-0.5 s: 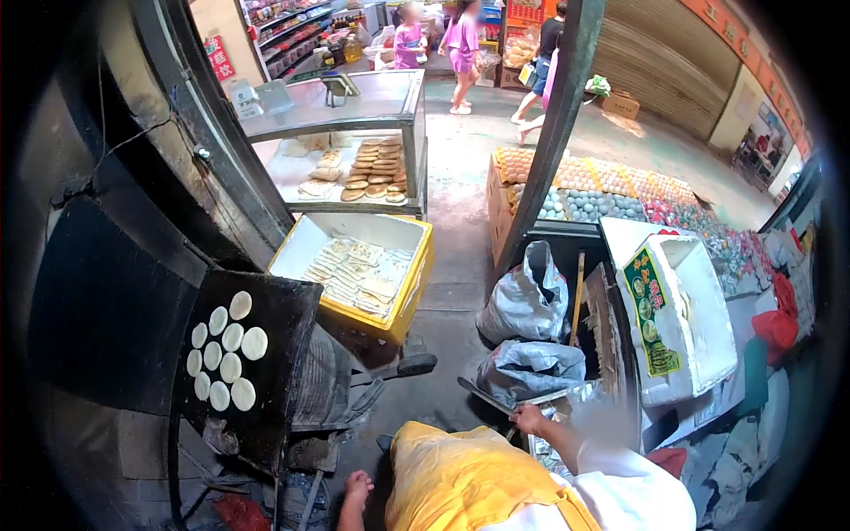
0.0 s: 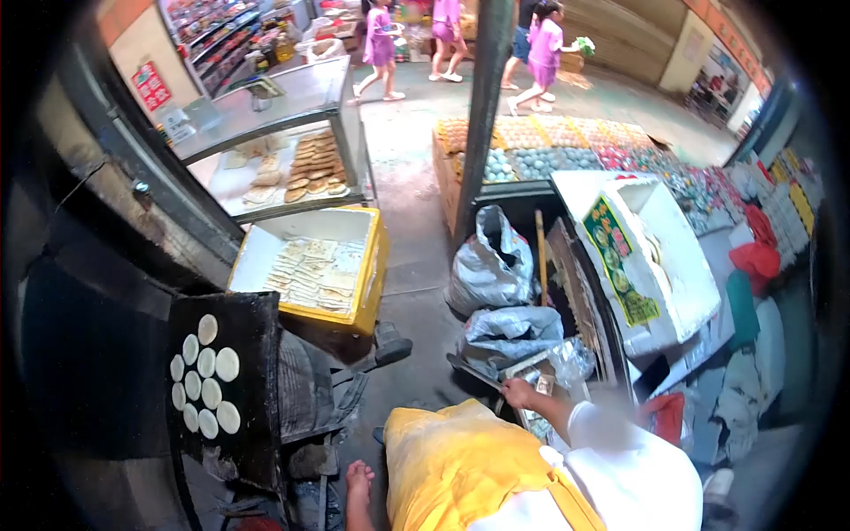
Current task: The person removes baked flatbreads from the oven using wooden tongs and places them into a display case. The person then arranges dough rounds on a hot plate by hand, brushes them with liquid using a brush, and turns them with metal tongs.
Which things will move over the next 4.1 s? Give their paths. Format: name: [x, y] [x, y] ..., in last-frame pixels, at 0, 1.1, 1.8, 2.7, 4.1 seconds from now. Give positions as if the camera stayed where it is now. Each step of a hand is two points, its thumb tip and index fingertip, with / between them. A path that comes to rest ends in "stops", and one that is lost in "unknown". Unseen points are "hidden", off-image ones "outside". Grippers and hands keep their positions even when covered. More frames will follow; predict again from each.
metal tongs: [478, 373] [471, 390] [474, 391] [483, 388] [484, 396]
right hand: [499, 390]/[502, 391] [496, 404]/[495, 401] [501, 405]/[499, 403] [508, 404]/[506, 401] [510, 411]/[507, 406]

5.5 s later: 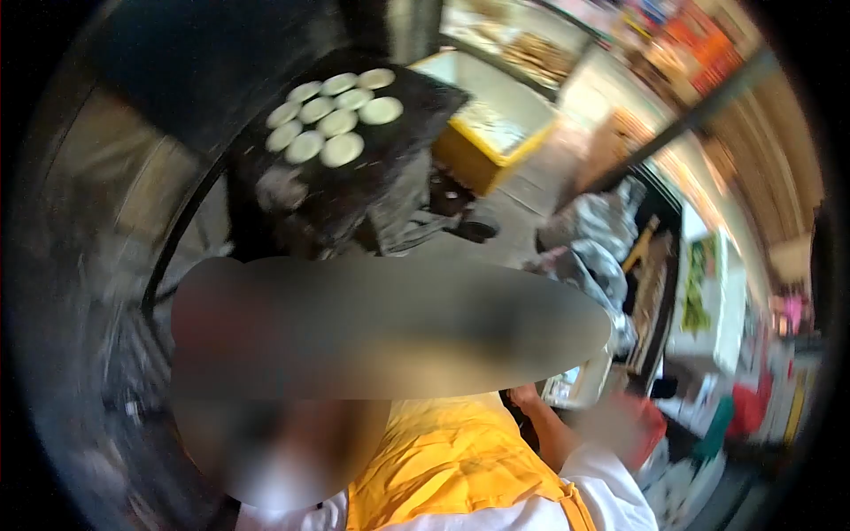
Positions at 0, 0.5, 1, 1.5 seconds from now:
metal tongs: [521, 331] [577, 188] [380, 287] [425, 281]
left hand: [332, 373]/[334, 378] [346, 418]/[348, 421] [389, 431]/[396, 435] [377, 447]/[375, 444]
right hand: [508, 381]/[506, 377] [550, 216]/[538, 236] [427, 311]/[429, 316] [441, 299]/[444, 301]

